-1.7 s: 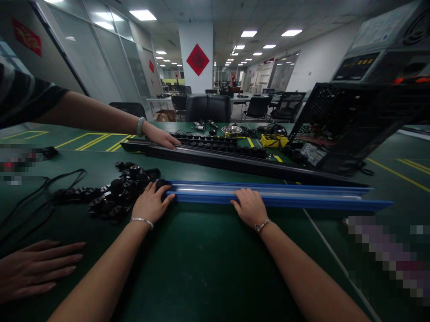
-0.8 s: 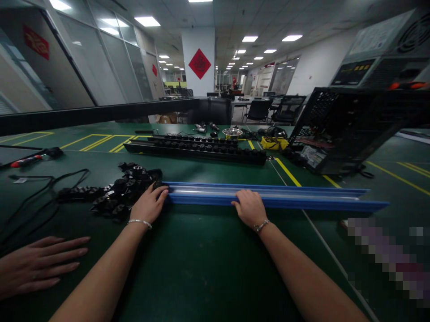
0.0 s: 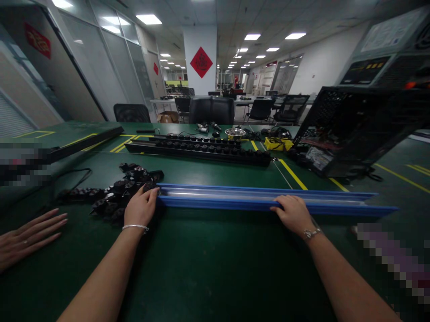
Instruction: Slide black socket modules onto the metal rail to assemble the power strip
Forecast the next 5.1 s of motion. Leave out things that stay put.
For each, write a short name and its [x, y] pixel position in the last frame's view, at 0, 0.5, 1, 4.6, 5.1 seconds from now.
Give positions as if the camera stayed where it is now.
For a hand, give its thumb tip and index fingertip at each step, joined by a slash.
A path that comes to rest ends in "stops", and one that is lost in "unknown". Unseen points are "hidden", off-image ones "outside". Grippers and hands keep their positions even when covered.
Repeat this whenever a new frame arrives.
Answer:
blue metal rail: [269, 199] [258, 187] [240, 172] [211, 166] [211, 166]
black power strip rail with sockets: [200, 151] [200, 151] [200, 151] [271, 243] [275, 221]
left hand: [154, 189]/[158, 189] [145, 191]/[146, 196] [176, 173]/[176, 170] unknown
right hand: [273, 206]/[273, 206] [263, 195]/[264, 194] [239, 177]/[240, 177] [407, 197]/[400, 191] [391, 202]/[394, 194]

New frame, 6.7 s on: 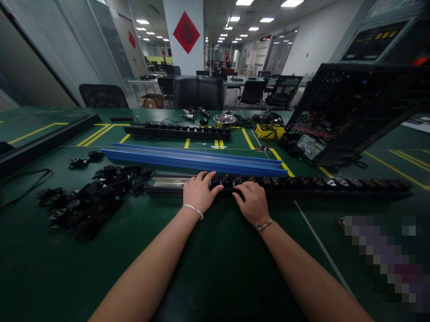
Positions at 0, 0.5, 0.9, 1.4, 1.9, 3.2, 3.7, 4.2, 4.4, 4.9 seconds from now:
black socket module: [215, 182] [210, 181] [201, 180] [189, 181] [178, 181] [144, 178] [126, 177] [114, 182] hidden hidden
left hand: [221, 185]/[214, 172] [214, 183]/[209, 174] [205, 182]/[201, 175] [194, 181]/[191, 174] [182, 181]/[180, 173] [152, 181]/[150, 172] [134, 181]/[130, 172] [122, 186]/[116, 177] [130, 179]/[124, 168] [232, 184]/[226, 172]

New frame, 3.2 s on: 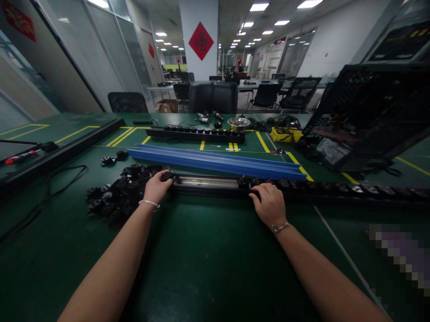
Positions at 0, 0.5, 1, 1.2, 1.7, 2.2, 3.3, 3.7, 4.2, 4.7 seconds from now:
black socket module: [168, 176] [152, 175] [141, 179] hidden hidden hidden hidden hidden hidden hidden
black socket module: [244, 182] [244, 182] [244, 182] [244, 182] [243, 182] [241, 182] [227, 181] [222, 181] [214, 181] [205, 180]
left hand: [171, 180]/[170, 172] [155, 179]/[152, 171] [145, 183]/[140, 175] [152, 177]/[147, 167] [248, 186]/[241, 174] [246, 184]/[242, 177] [232, 184]/[230, 177] [226, 184]/[224, 177] [216, 183]/[215, 176] [205, 182]/[206, 176]

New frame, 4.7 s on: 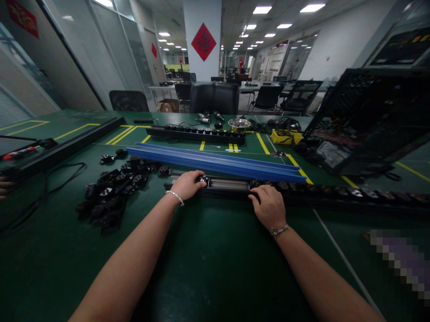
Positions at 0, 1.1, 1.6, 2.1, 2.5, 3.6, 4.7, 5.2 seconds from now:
black socket module: [204, 181] [190, 180] [183, 180] [174, 179] [172, 179] [145, 186] [143, 189] [143, 189]
black socket module: [255, 184] [255, 184] [255, 184] [255, 184] [255, 184] [255, 184] [252, 184] [240, 184]
left hand: [204, 183]/[205, 176] [189, 182]/[190, 174] [182, 182]/[183, 174] [172, 182]/[174, 174] [171, 181]/[173, 173] [142, 187]/[144, 179] [256, 188]/[251, 180] [243, 187]/[240, 180]
right hand: [251, 195]/[251, 192] [252, 195]/[251, 193] [252, 195]/[251, 193] [252, 195]/[251, 193] [252, 195]/[251, 193] [253, 195]/[251, 192] [261, 196]/[262, 195] [261, 197]/[262, 195]

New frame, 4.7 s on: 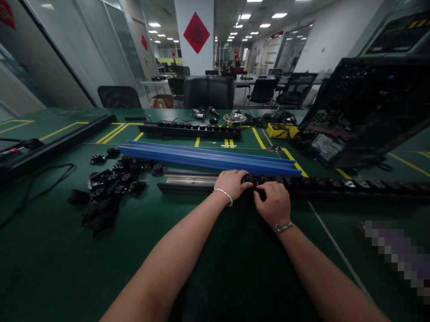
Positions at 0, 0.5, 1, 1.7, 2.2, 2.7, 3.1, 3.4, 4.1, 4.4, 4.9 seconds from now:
black socket module: [248, 180] [236, 180] [225, 179] [211, 178] [205, 178] [200, 178] [196, 178] [193, 177] [186, 177] [182, 177] [178, 177]
left hand: [252, 183]/[247, 175] [239, 183]/[236, 176] [228, 183]/[226, 175] [213, 182]/[213, 175] [206, 181]/[207, 174] [201, 181]/[202, 174] [197, 181]/[198, 173] [191, 181]/[193, 173] [184, 180]/[187, 171] [180, 180]/[183, 171] [175, 180]/[178, 171]

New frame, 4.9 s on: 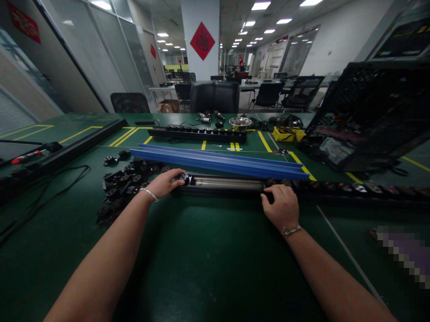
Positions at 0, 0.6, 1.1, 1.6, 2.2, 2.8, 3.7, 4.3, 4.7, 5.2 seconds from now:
black socket module: [186, 179] [177, 178] [168, 178] [153, 176] hidden hidden hidden hidden hidden hidden
black socket module: [269, 182] [269, 182] [269, 182] [269, 182] [269, 182] [270, 183] [266, 183] [259, 182] [257, 182] [251, 181]
left hand: [184, 182]/[186, 173] [174, 181]/[177, 172] [166, 181]/[168, 172] [154, 179]/[153, 172] [252, 187]/[254, 173] [273, 186]/[269, 178] [269, 187]/[265, 178] [262, 187]/[259, 178] [260, 187]/[257, 177] [253, 186]/[252, 178]
right hand: [265, 195]/[265, 193] [265, 195]/[265, 193] [264, 194]/[265, 193] [264, 194]/[265, 192] [273, 194]/[268, 193] [278, 193]/[273, 195] stops

